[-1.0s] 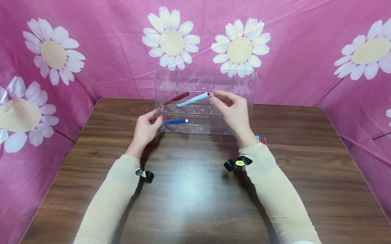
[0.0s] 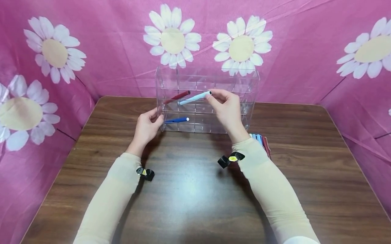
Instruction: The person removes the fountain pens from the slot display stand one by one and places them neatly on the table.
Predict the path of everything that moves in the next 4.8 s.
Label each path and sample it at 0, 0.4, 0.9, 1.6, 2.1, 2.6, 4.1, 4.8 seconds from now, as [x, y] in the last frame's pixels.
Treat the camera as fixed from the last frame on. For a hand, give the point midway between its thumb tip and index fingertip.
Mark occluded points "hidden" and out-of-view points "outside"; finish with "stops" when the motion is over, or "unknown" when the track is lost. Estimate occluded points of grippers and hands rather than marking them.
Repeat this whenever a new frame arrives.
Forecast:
pale mint fountain pen: [196, 98] [198, 98] [206, 94] [216, 90] [222, 94] [234, 101] [258, 124] [264, 133]
right hand: [210, 92] [214, 91] [223, 86] [235, 83] [242, 83] [254, 87] [273, 103] [275, 113]

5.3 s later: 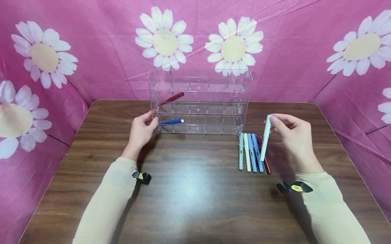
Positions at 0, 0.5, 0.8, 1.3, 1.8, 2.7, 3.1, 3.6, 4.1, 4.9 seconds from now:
pale mint fountain pen: [266, 138] [273, 141] [276, 147] [273, 150] [271, 152] [267, 155] [269, 158] stops
right hand: [276, 117] [279, 123] [279, 127] [277, 131] [277, 134] [275, 138] [276, 138] [279, 135] [280, 130] [271, 126]

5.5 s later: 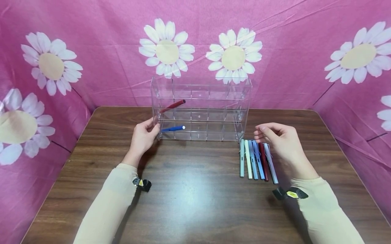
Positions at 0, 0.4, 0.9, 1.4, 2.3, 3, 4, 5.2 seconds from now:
right hand: [262, 128] [253, 127] [244, 124] [235, 123] [220, 123] [205, 125] [190, 127] [183, 127]

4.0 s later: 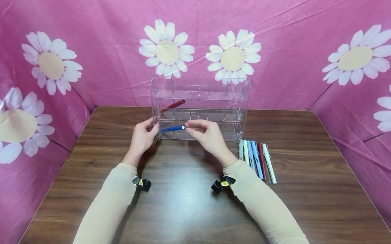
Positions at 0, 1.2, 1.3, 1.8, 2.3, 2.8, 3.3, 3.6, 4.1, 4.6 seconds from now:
dark blue fountain pen: [173, 129] [173, 128] [173, 128] [175, 126] [178, 124] [182, 123] [187, 120] [191, 120] [198, 124] [206, 126]
right hand: [189, 127] [183, 127] [183, 127] [185, 123] [189, 121] [193, 117] [200, 114] [205, 113] [211, 112] [218, 112]

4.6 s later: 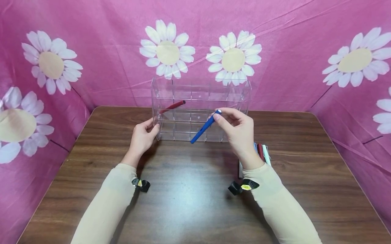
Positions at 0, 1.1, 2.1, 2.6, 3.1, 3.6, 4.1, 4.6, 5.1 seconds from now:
dark blue fountain pen: [206, 127] [219, 134] [231, 141] [240, 144] [249, 147] [257, 150] [266, 153] [275, 159] [278, 162]
right hand: [219, 113] [229, 117] [240, 123] [249, 124] [257, 128] [265, 131] [273, 133] [281, 137] [282, 141]

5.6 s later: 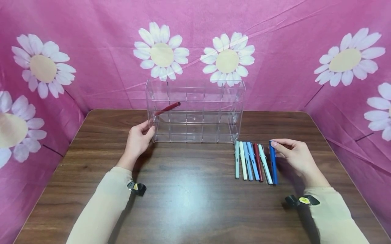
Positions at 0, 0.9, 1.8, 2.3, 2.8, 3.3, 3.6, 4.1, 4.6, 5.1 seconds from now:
right hand: [276, 142] [275, 144] [275, 145] [274, 146] [273, 147] [278, 143] [280, 139] [275, 134] [269, 131] [259, 127]

